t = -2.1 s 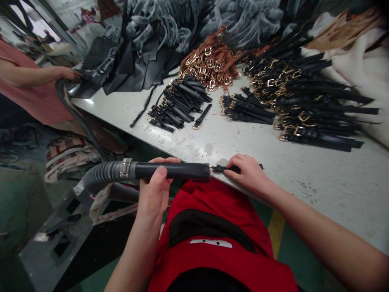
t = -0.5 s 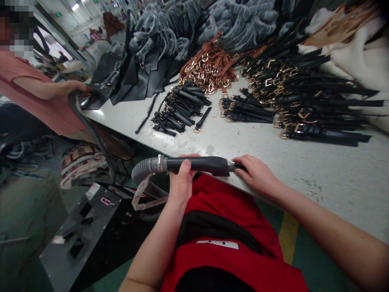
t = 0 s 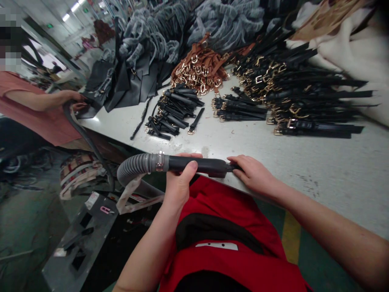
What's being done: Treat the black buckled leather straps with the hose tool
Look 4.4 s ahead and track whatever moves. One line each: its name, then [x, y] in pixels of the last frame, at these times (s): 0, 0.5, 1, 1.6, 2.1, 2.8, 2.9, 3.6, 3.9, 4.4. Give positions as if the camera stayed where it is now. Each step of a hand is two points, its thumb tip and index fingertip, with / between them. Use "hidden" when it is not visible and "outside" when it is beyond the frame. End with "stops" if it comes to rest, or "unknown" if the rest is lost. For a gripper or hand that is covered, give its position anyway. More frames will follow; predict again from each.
black nozzle with gray ribbed hose: [190, 165] [201, 164] [183, 169] [183, 170] [186, 170] [190, 168] [203, 164] [149, 170] [139, 172] [129, 179]
black strap with gold buckle: [238, 167] [240, 166] [238, 168] [239, 167] [241, 167] [242, 165] [246, 165] [247, 138] [257, 130] [257, 130]
black strap with gold buckle: [196, 120] [196, 120] [196, 120] [196, 120] [196, 120] [196, 120] [196, 120] [196, 120] [196, 120] [214, 156]
left hand: [204, 161]/[198, 157] [204, 159]/[198, 156] [177, 166]/[176, 163] [181, 166]/[179, 163] [182, 166]/[180, 163] [194, 166]/[188, 161] [205, 162]/[200, 158] [144, 165]/[146, 164] [135, 168]/[137, 166] [127, 176]/[131, 173]
right hand: [235, 170]/[227, 161] [235, 169]/[228, 160] [235, 168]/[228, 167] [236, 168]/[228, 167] [236, 168]/[230, 166] [238, 168]/[231, 162] [238, 168]/[232, 156] [246, 142]/[242, 135] [207, 125]/[197, 123] [206, 160]/[204, 156]

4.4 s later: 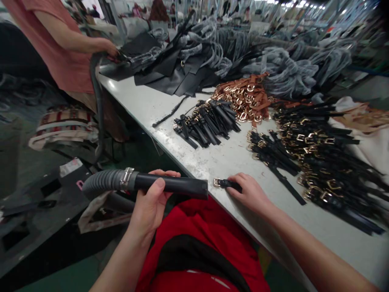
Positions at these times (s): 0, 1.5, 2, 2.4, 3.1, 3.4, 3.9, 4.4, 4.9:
black nozzle with gray ribbed hose: [162, 183] [209, 185] [223, 183] [225, 184] [227, 187] [229, 189] [265, 196] [244, 194] [238, 189]
black strap with gold buckle: [238, 187] [256, 207] [258, 207] [259, 209] [258, 208] [259, 207] [265, 211] [261, 207] [264, 206]
left hand: [164, 180]/[162, 175] [214, 181]/[207, 175] [230, 181]/[221, 174] [231, 182]/[221, 175] [236, 184]/[225, 177] [238, 188]/[227, 179] [274, 198]/[260, 187] [253, 194]/[238, 183] [244, 188]/[231, 180]
right hand: [229, 188]/[227, 183] [245, 202]/[240, 195] [246, 203]/[243, 197] [248, 205]/[246, 199] [251, 207]/[248, 200] [257, 209]/[254, 203] [259, 210]/[256, 199] [259, 207]/[252, 198] [262, 206]/[255, 198]

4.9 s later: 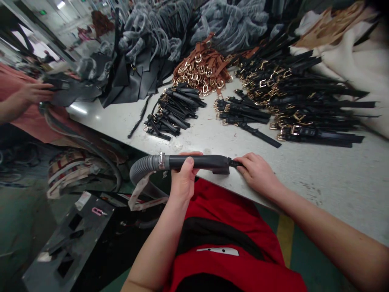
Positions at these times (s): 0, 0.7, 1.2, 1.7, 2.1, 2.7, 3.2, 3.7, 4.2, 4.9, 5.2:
black nozzle with gray ribbed hose: [190, 162] [194, 156] [203, 162] [190, 159] [178, 172] [218, 153] [202, 155] [186, 169] [218, 164] [171, 170] [195, 170]
black strap with gold buckle: [243, 165] [245, 165] [246, 168] [242, 168] [242, 166] [249, 165] [247, 167] [247, 172] [252, 171] [249, 171] [255, 170]
left hand: [190, 160]/[186, 157] [190, 152]/[188, 151] [202, 159]/[196, 155] [193, 154]/[190, 151] [180, 168]/[176, 164] [220, 149]/[211, 146] [205, 149]/[200, 148] [191, 164]/[187, 160] [219, 160]/[210, 156] [169, 165]/[166, 161] [202, 166]/[196, 161]
right hand: [237, 166]/[232, 162] [238, 167]/[233, 163] [239, 169]/[235, 164] [240, 169]/[235, 162] [243, 170]/[239, 165] [245, 168]/[242, 158] [246, 168]/[243, 161] [251, 176]/[247, 174] [252, 174]/[248, 168] [253, 177]/[247, 169] [249, 175]/[246, 163]

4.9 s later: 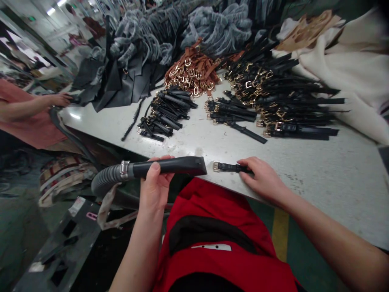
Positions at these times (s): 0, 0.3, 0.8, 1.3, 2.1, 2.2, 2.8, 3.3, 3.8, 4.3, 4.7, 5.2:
black nozzle with gray ribbed hose: [161, 167] [184, 167] [182, 163] [207, 155] [118, 182] [111, 180] [93, 186] [98, 193] [105, 196] [131, 175] [160, 153] [174, 149]
black strap with gold buckle: [241, 169] [246, 168] [247, 169] [248, 168] [247, 134] [245, 133] stops
black strap with gold buckle: hidden hidden hidden hidden hidden hidden [160, 132] [181, 133] [202, 155] [212, 157] [214, 159] [215, 158]
left hand: [159, 162]/[157, 159] [190, 161]/[185, 158] [184, 157]/[180, 154] [212, 149]/[205, 147] [110, 176]/[117, 173] [102, 177]/[108, 174] [85, 180]/[96, 180] [92, 188]/[101, 186] [99, 192]/[105, 188] [131, 169]/[134, 165] [165, 147]/[163, 147] [175, 145]/[172, 145]
right hand: [241, 172]/[237, 166] [238, 171]/[236, 160] [246, 171]/[242, 157] [250, 170]/[244, 160] [218, 134]/[217, 130] [195, 138]/[194, 135] [151, 139]/[149, 135] [176, 138]/[173, 135] [208, 151]/[208, 155] [208, 157]/[207, 156] [211, 157]/[207, 153] [213, 156]/[207, 149]

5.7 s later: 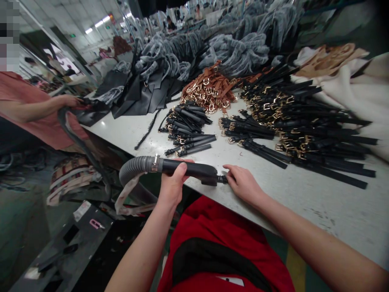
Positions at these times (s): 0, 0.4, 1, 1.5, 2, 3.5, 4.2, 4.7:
black nozzle with gray ribbed hose: [182, 169] [179, 167] [161, 188] [166, 190] [191, 172] [167, 198] [166, 198] [187, 179]
black strap with gold buckle: [230, 180] [230, 179] [228, 181] [228, 181] [231, 180] [233, 189] stops
left hand: [191, 162]/[188, 160] [186, 162]/[183, 160] [160, 185]/[159, 180] [166, 186]/[165, 181] [193, 168]/[188, 165] [168, 194]/[167, 187] [167, 195]/[166, 189] [182, 174]/[181, 173]
right hand: [229, 175]/[223, 168] [228, 175]/[223, 168] [223, 183]/[218, 179] [223, 183]/[219, 181] [226, 184]/[219, 170] [226, 190]/[224, 189] [227, 191]/[224, 188] [228, 190]/[223, 176]

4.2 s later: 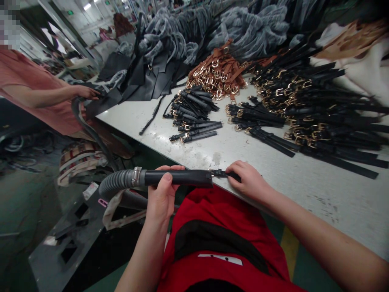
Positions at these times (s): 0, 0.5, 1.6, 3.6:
black nozzle with gray ribbed hose: [170, 178] [190, 161] [202, 163] [172, 188]
left hand: [171, 173]/[169, 169] [186, 156]/[185, 156] [204, 159]/[198, 156] [163, 182]/[165, 177]
right hand: [229, 176]/[226, 174] [231, 176]/[226, 163] [231, 175]/[226, 165] unknown

